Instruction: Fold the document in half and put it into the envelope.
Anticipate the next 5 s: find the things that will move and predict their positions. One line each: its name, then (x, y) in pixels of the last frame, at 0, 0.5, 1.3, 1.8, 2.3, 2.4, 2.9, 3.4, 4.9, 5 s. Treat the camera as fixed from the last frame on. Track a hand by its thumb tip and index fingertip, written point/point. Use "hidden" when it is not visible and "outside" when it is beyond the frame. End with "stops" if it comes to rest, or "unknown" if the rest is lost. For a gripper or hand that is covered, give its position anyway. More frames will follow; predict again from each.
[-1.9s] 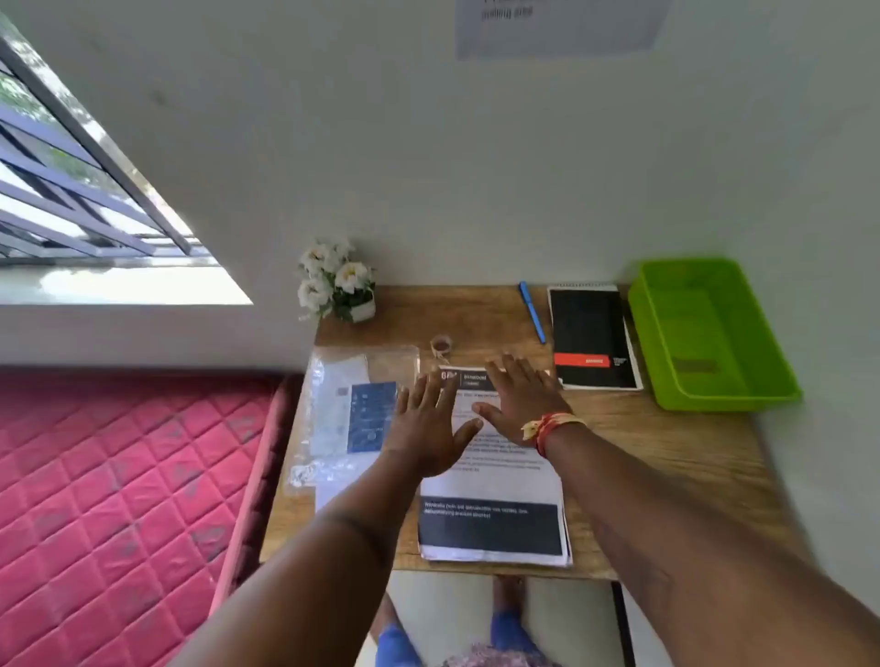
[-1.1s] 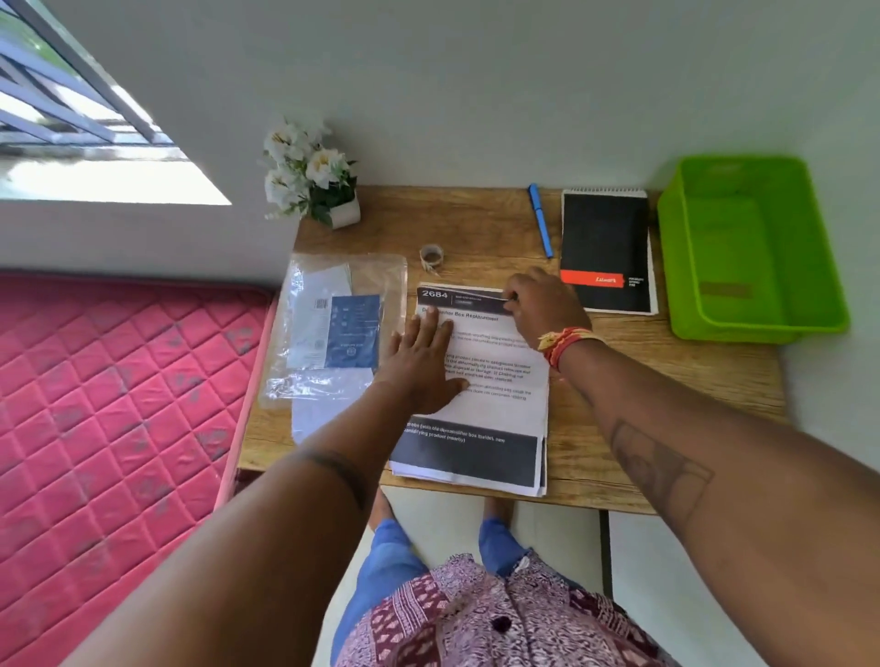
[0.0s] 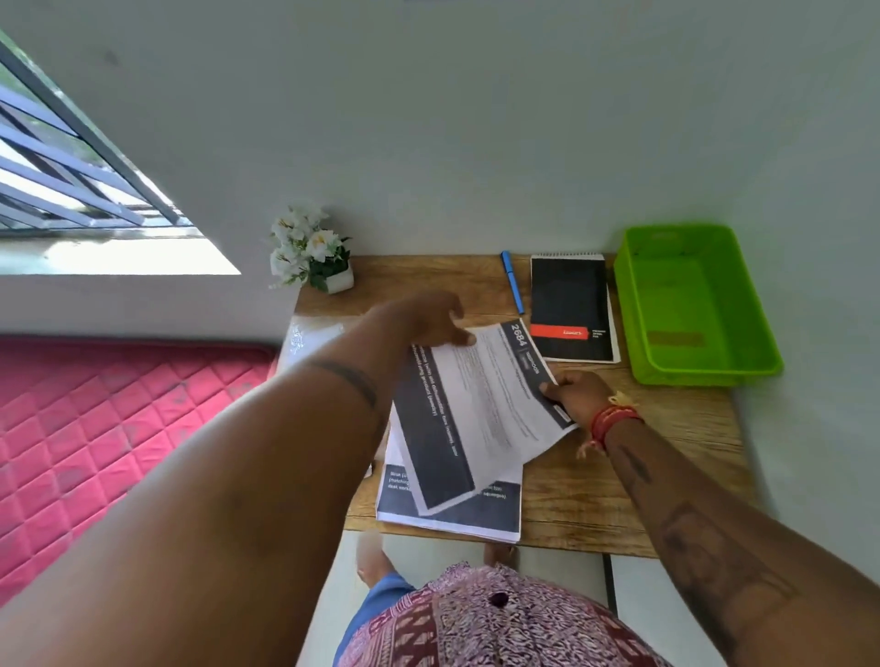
printed paper document: (478, 413) (454, 393) (431, 386) (429, 385) (431, 386) (432, 386) (431, 386) (428, 383) stops
left hand: (471, 335)/(459, 314) (455, 372)/(464, 348) (464, 419)/(470, 368) (465, 425)/(478, 365) (465, 429)/(477, 368) (465, 429)/(477, 367) (469, 439)/(478, 368) (468, 437)/(473, 364) (469, 433)/(463, 358) (470, 433)/(461, 358)
right hand: (540, 389)/(542, 395) (522, 392)/(525, 391) (485, 388)/(489, 388) (485, 370)/(502, 372) (485, 417)/(501, 393) (485, 427)/(500, 394) (491, 461)/(486, 375) (488, 407)/(483, 368) (469, 370)/(488, 379) (466, 369)/(486, 378)

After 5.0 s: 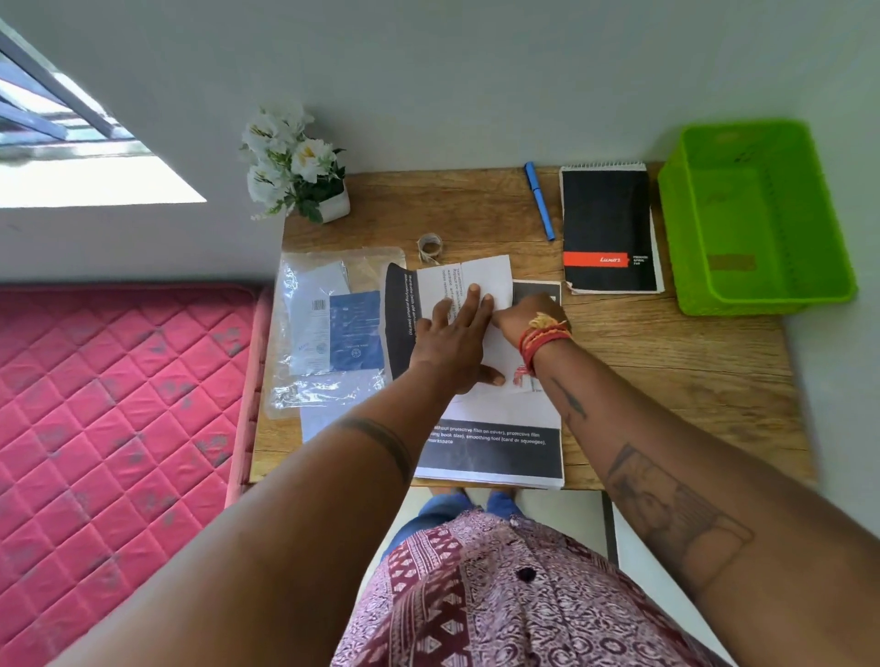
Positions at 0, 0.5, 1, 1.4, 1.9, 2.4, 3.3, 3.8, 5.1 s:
printed paper document: (451, 322) (463, 328) (449, 342) (455, 339) stops
left hand: (501, 378)/(487, 295) (483, 358)/(479, 307) (438, 328)/(436, 269) (455, 360)/(457, 305) (455, 379)/(458, 306) stops
right hand: (494, 307)/(515, 316) (502, 317)/(510, 313) (477, 344)/(472, 336) (471, 319)/(481, 330) (471, 329)/(496, 325) (481, 372)/(505, 358) (480, 374)/(485, 321) (484, 342)/(484, 295) (470, 324)/(479, 341)

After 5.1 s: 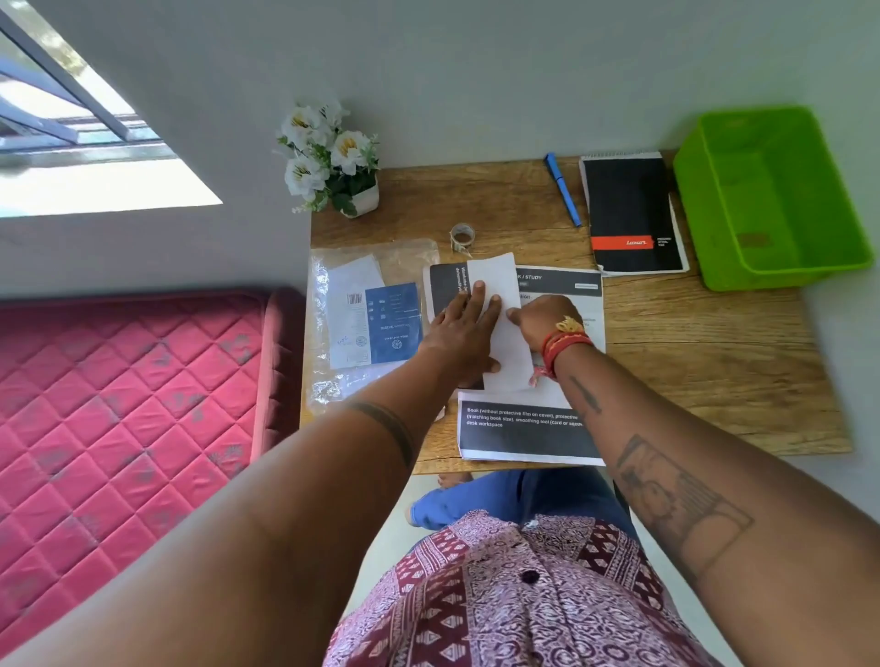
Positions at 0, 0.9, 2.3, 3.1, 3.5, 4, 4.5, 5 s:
printed paper document: (495, 323) (473, 327) stops
left hand: (496, 366)/(493, 294) (466, 331)/(482, 318) (477, 345)/(470, 289) stops
right hand: (508, 309)/(517, 326) (479, 343)/(485, 333) (484, 302)/(509, 301) (489, 349)/(514, 325) (500, 378)/(521, 344) (493, 350)/(487, 315) (488, 313)/(475, 263) (480, 314)/(485, 259)

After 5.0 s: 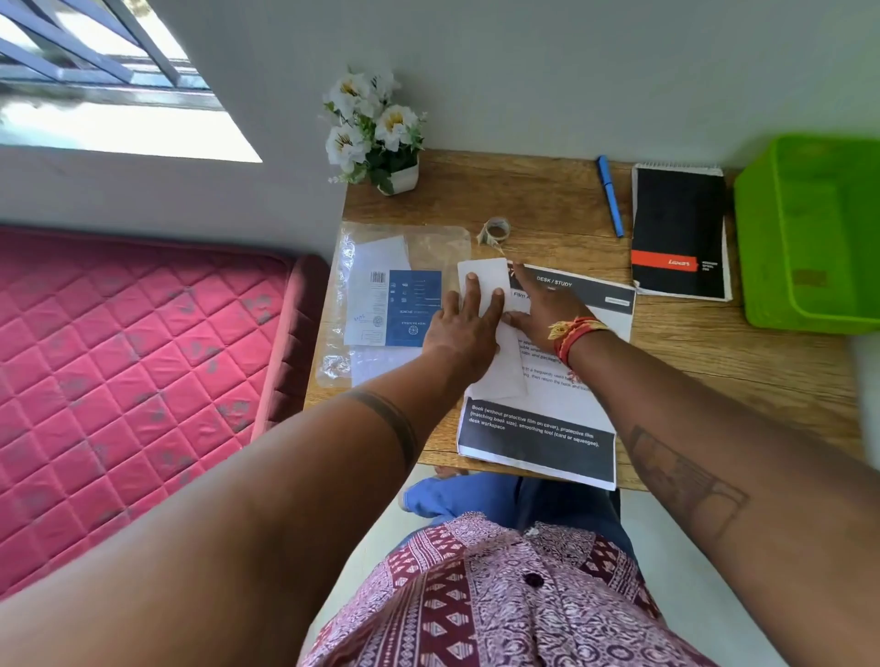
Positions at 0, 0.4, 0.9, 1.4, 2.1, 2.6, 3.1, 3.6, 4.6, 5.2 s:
white envelope: (385, 362) (385, 362) (385, 362) (385, 362) (385, 362) (385, 362) (401, 363) (374, 354) (358, 301) (389, 295)
left hand: (494, 341)/(496, 286) (490, 341)/(501, 283) (494, 345)/(502, 288) (502, 376)/(494, 342) (474, 385)/(463, 378) (388, 425)/(375, 416) (387, 406)/(382, 411) (333, 401)/(352, 409) (440, 349)/(377, 223) (463, 323)/(450, 225)
right hand: (502, 312)/(517, 255) (510, 359)/(525, 274) (516, 399)/(519, 306) (519, 368)/(515, 303) (499, 380)/(490, 354) (438, 418)/(431, 382) (419, 419)/(430, 386) (384, 399)/(384, 387) (443, 290)/(429, 284) (483, 288)/(476, 274)

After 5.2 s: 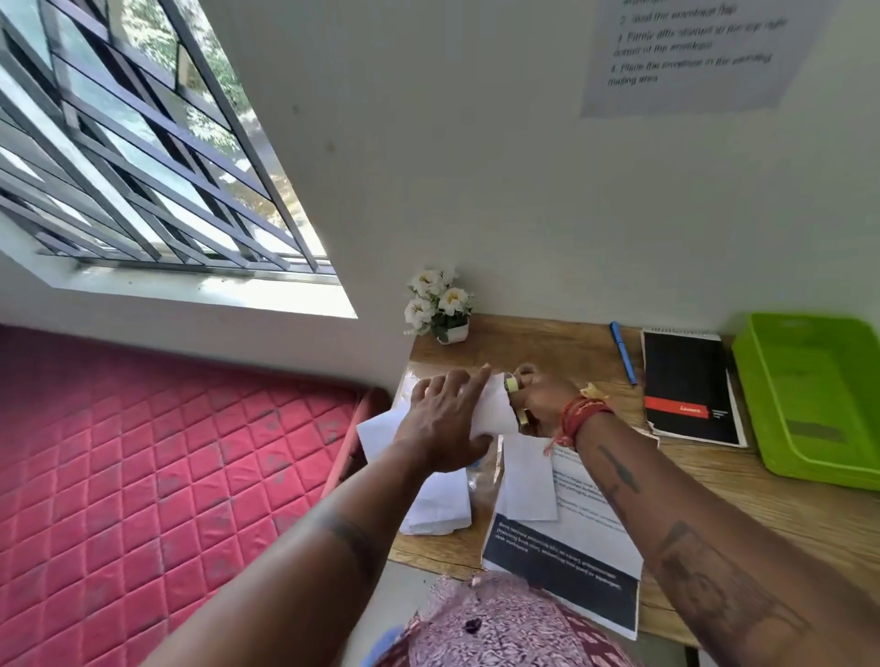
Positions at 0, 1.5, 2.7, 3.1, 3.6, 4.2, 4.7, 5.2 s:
printed paper document: (528, 470) (583, 411) (585, 412) (589, 411) (586, 416) (596, 394) (583, 402) (571, 406)
white envelope: (437, 418) (453, 455) (457, 460) (461, 459) (463, 457) (482, 457) (455, 456) (456, 454)
left hand: (491, 440)/(484, 366) (531, 478)/(542, 426) (517, 467)/(541, 441) (526, 444)/(540, 432) (538, 440)/(543, 432) (544, 416)/(545, 410) (524, 478)/(508, 402) (522, 476)/(515, 402)
right hand: (508, 414)/(502, 402) (586, 410)/(621, 374) (587, 423)/(595, 397) (589, 421)/(594, 397) (584, 422)/(590, 400) (580, 401)/(588, 389) (579, 404)/(585, 393) (570, 406)/(573, 394)

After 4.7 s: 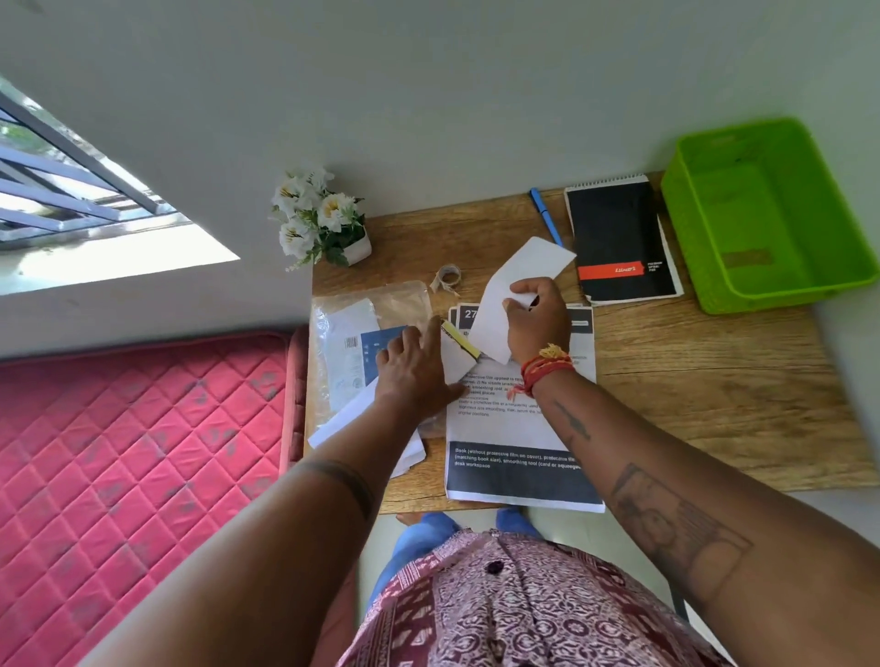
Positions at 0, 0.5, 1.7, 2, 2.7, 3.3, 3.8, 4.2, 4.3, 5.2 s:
printed paper document: (514, 297) (503, 302) (491, 295) (501, 299) (495, 318) (476, 265) (435, 131) (417, 119) (416, 116) (440, 59)
white envelope: (392, 392) (392, 390) (394, 389) (395, 387) (399, 383) (389, 356) (369, 266) (366, 205) (366, 203) (374, 168)
left hand: (469, 392)/(435, 316) (466, 391)/(441, 315) (471, 383)/(444, 311) (473, 385)/(446, 312) (477, 385)/(452, 309) (474, 336)/(435, 250) (465, 217)/(380, 111) (467, 175)/(369, 49) (465, 173)/(364, 41) (492, 123)/outside
right hand: (510, 300)/(515, 287) (501, 303)/(503, 289) (485, 303)/(494, 290) (497, 301)/(508, 295) (493, 330)/(498, 318) (473, 293)/(476, 280) (443, 162)/(437, 154) (437, 122)/(421, 96) (443, 81)/(437, 40) (458, 78)/(446, 110)

